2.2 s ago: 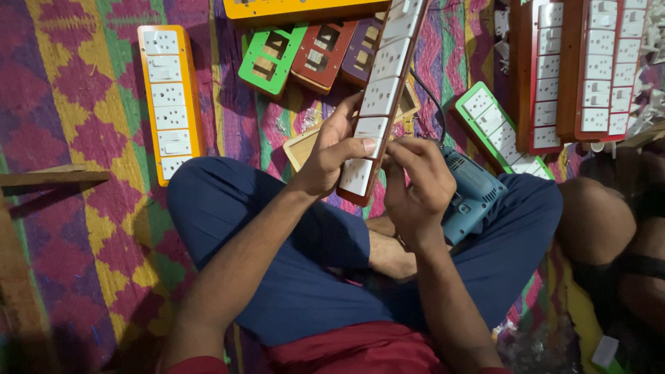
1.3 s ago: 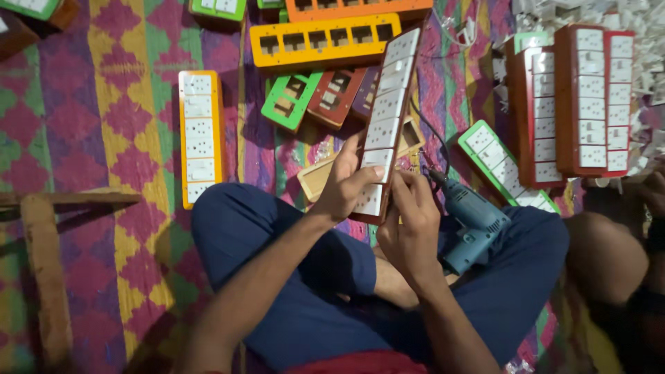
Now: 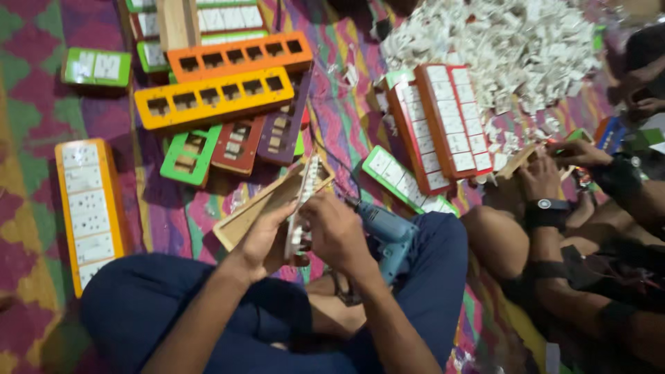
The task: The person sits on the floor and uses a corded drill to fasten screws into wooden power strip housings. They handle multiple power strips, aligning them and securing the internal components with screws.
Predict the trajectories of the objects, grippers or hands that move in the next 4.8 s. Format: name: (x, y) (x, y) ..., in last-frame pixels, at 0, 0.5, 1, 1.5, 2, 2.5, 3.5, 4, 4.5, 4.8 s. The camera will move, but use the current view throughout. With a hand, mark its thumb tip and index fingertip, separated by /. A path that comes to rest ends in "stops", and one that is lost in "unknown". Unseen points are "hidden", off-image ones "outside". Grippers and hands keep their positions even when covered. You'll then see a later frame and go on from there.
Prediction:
red-brown faceplate with white sockets and switches: (303, 203) (300, 203) (308, 192) (298, 182) (292, 182) (292, 181) (298, 187) (290, 187) (292, 187) (297, 187)
left hand: (293, 200)/(309, 219) (290, 199)/(301, 211) (318, 212)/(306, 188) (291, 193)/(287, 180) (288, 186)/(285, 173) (287, 187)/(287, 174) (290, 202)/(294, 186) (255, 179)/(274, 182) (257, 181)/(275, 181) (270, 188)/(281, 184)
right hand: (312, 215)/(306, 209) (304, 208)/(306, 205) (319, 201)/(318, 198) (310, 225)/(309, 219) (304, 223)/(304, 217) (303, 221)/(305, 218) (317, 197)/(316, 188) (322, 195)/(319, 183) (319, 199)/(319, 191) (312, 205)/(310, 196)

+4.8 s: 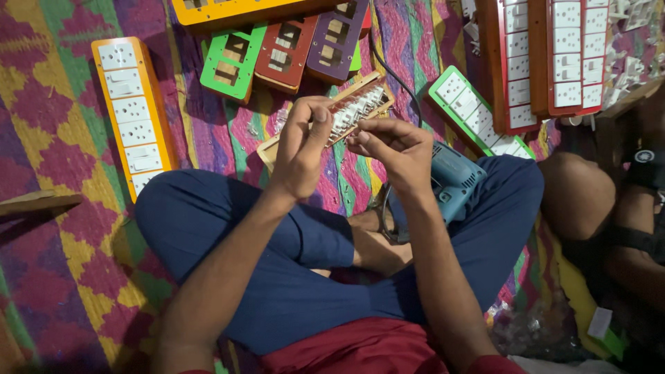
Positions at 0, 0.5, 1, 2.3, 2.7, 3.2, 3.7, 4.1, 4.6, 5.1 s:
red-brown faceplate with white sockets and switches: (351, 112) (358, 113) (360, 110) (367, 124) (367, 123) (369, 126) (381, 147) (322, 110) (307, 109) (310, 110)
teal corded drill: (454, 177) (454, 177) (454, 177) (454, 177) (454, 177) (454, 177) (454, 177) (446, 166) (446, 157) (455, 164)
left hand: (321, 111)/(333, 107) (338, 124)/(343, 117) (345, 130)/(347, 121) (368, 149)/(357, 129) (368, 148)/(357, 129) (359, 136)/(356, 128) (383, 158)/(383, 130) (329, 103)/(304, 57) (309, 93)/(299, 74) (300, 91)/(301, 78)
right hand: (365, 135)/(364, 124) (362, 129)/(362, 119) (358, 129)/(360, 124) (379, 157)/(372, 134) (375, 150)/(371, 133) (360, 175)/(376, 139) (414, 177)/(413, 140) (445, 186)/(477, 200) (428, 181)/(477, 171) (442, 187)/(446, 165)

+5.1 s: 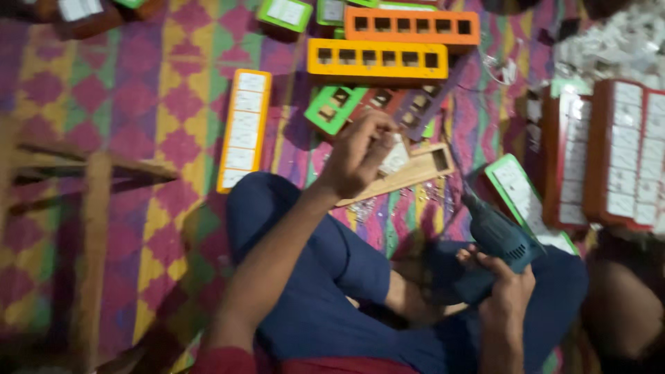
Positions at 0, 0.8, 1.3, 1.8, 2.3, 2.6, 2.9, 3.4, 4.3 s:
teal corded drill: (500, 239) (464, 252) (467, 252) (468, 250) (468, 247) (470, 247) (469, 247) (472, 256) (448, 262)
left hand: (391, 138)/(391, 129) (383, 137)/(387, 131) (384, 137)/(387, 131) (382, 136)/(389, 135) (386, 139)/(395, 140) (383, 135)/(389, 134) (379, 136)/(383, 140) (396, 139)/(393, 140) (378, 131)/(371, 153)
right hand: (483, 256)/(491, 238) (439, 286)/(445, 264) (443, 288)/(451, 265) (441, 283)/(449, 258) (445, 282)/(471, 247) (447, 282)/(479, 237) (448, 280)/(477, 238) (454, 295)/(473, 250) (433, 296)/(461, 253)

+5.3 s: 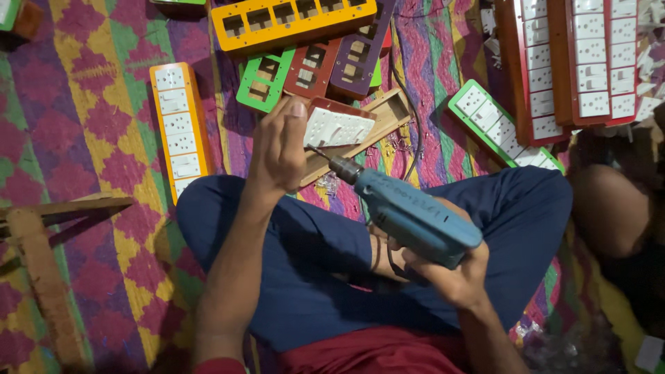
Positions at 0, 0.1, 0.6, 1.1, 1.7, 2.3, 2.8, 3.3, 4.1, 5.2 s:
teal corded drill: (416, 216) (425, 214) (436, 202) (439, 198) (440, 198) (441, 200) (441, 197) (440, 195) (419, 204) (408, 198)
left hand: (293, 105)/(307, 119) (298, 106)/(317, 99) (303, 110)/(333, 105) (306, 112)/(336, 107) (304, 110)/(336, 107) (303, 108)/(335, 107) (308, 113)/(336, 115) (309, 110)/(332, 115) (278, 91)/(304, 95) (277, 88)/(310, 102)
right hand: (406, 256)/(429, 204) (414, 255)/(433, 206) (421, 238)/(430, 210) (426, 237)/(434, 208) (425, 237)/(436, 207) (426, 238)/(435, 212) (426, 235)/(438, 203) (423, 231)/(444, 196) (412, 250)/(438, 189) (399, 237)/(421, 184)

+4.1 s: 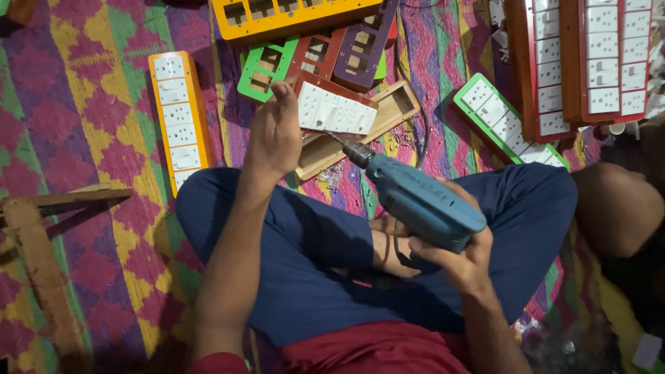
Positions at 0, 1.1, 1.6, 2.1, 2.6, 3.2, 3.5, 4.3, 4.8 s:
red-brown faceplate with white sockets and switches: (332, 109) (332, 112) (335, 112) (335, 112) (335, 115) (350, 106) (351, 107) (354, 110) (350, 115)
teal corded drill: (422, 201) (412, 194) (416, 195) (436, 175) (438, 177) (421, 189) (428, 188) (426, 183) (437, 188)
left hand: (280, 82)/(307, 87) (280, 80)/(313, 94) (287, 81)/(303, 113) (297, 85)/(335, 90) (301, 89)/(333, 97) (299, 83)/(333, 92) (303, 82)/(333, 86) (307, 88)/(337, 97) (312, 89)/(335, 97)
right hand: (414, 247)/(442, 185) (402, 233)/(425, 181) (410, 239)/(430, 181) (424, 213)/(435, 183) (425, 215)/(431, 186) (413, 228)/(432, 183) (418, 224)/(439, 180) (419, 217)/(437, 175) (434, 222)/(439, 188)

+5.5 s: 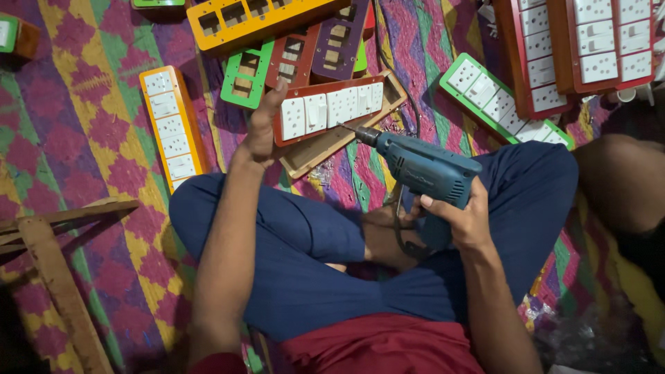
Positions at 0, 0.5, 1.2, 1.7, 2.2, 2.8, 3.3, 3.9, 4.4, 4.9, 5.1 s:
red-brown faceplate with white sockets and switches: (330, 110) (333, 110) (335, 110) (331, 111) (334, 123) (335, 123) (332, 128) (325, 134) (334, 143) (335, 154) (336, 153)
teal corded drill: (428, 169) (425, 166) (424, 167) (424, 167) (441, 163) (440, 162) (437, 163) (431, 166) (457, 166) (446, 173) (435, 173)
left hand: (278, 83)/(322, 89) (283, 85)/(320, 86) (283, 86)/(330, 91) (282, 87)/(325, 101) (294, 122)/(336, 104) (296, 128)/(335, 105) (290, 128)/(335, 113) (264, 113)/(327, 119) (295, 114)/(338, 111) (342, 165)/(347, 123) (343, 164)/(334, 132)
right hand: (424, 201)/(429, 171) (423, 199)/(424, 170) (419, 195)/(422, 170) (421, 197)/(423, 170) (436, 195)/(435, 168) (436, 192)/(435, 166) (433, 194)/(431, 171) (430, 196)/(427, 173) (454, 193)/(457, 165) (443, 198)/(452, 167) (432, 199)/(442, 169)

